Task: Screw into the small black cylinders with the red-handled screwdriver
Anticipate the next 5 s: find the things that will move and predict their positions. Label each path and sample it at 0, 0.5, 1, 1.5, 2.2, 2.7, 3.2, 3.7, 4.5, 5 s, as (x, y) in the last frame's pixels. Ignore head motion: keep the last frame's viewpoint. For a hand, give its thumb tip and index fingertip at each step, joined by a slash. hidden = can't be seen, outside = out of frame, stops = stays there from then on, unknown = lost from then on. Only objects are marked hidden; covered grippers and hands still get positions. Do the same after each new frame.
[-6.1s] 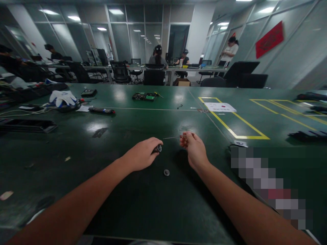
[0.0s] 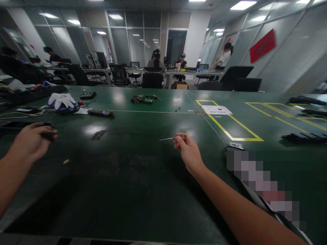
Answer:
red-handled screwdriver: (174, 138) (177, 143) (176, 140) (175, 141) (169, 146) (172, 143) stops
small black cylinder: (48, 135) (137, 131) (156, 148) (155, 147) (152, 145) (153, 149) (153, 147) (152, 145) (153, 147) (152, 149)
left hand: (62, 132)/(56, 124) (144, 137)/(142, 128) (159, 154)/(161, 144) (158, 154)/(160, 142) (154, 150)/(156, 141) stops
right hand: (176, 136)/(176, 136) (176, 135)/(177, 140) (184, 133)/(180, 136) (179, 135)/(177, 137) (174, 140)/(169, 145) (178, 134)/(175, 140) stops

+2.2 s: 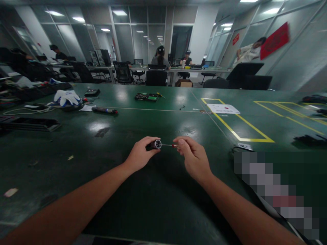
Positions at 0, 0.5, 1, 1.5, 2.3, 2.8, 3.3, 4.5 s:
red-handled screwdriver: (175, 145) (177, 142) (177, 141) (177, 140) (178, 141) (177, 140) (177, 140) (184, 135)
small black cylinder: (156, 144) (157, 147) (157, 146) (156, 144) (157, 146) (155, 147) (155, 147) (167, 155)
left hand: (158, 149)/(160, 139) (158, 151)/(162, 142) (158, 151)/(162, 141) (158, 150)/(161, 139) (158, 150)/(162, 140) (156, 151)/(161, 142) (156, 151)/(160, 142) (170, 159)/(173, 155)
right hand: (180, 139)/(174, 144) (183, 133)/(180, 140) (182, 133)/(180, 138) (183, 134)/(179, 137) (183, 134)/(181, 139) (184, 132)/(180, 137) (184, 134)/(180, 138) (187, 132)/(186, 134)

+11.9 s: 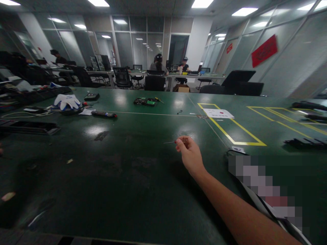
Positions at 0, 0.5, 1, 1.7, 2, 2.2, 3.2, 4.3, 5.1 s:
red-handled screwdriver: (177, 142) (177, 141) (175, 144) (178, 150) (181, 144) (181, 143) (176, 147) (175, 143) (175, 142)
small black cylinder: hidden hidden (52, 136) (155, 145) (163, 153) (163, 152) (158, 148) (154, 149) (155, 146)
right hand: (177, 139)/(177, 140) (177, 140)/(177, 140) (175, 139)/(174, 141) (178, 139)/(178, 145) (188, 134)/(184, 139) (188, 135)/(184, 140) (187, 139)/(177, 145) (182, 136)/(178, 139) (181, 137)/(177, 139)

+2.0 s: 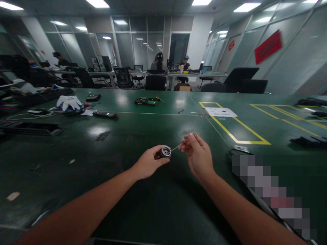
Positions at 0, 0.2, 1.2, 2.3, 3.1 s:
small black cylinder: (165, 152) (164, 152) (159, 148) (156, 149) (156, 146)
left hand: (170, 161)/(170, 150) (169, 160)/(170, 150) (162, 153)/(163, 144) (158, 154)/(162, 146) (158, 151)/(160, 142)
right hand: (189, 134)/(185, 139) (189, 134)/(186, 139) (188, 138)/(178, 144) (183, 135)/(179, 139) (182, 136)/(179, 138)

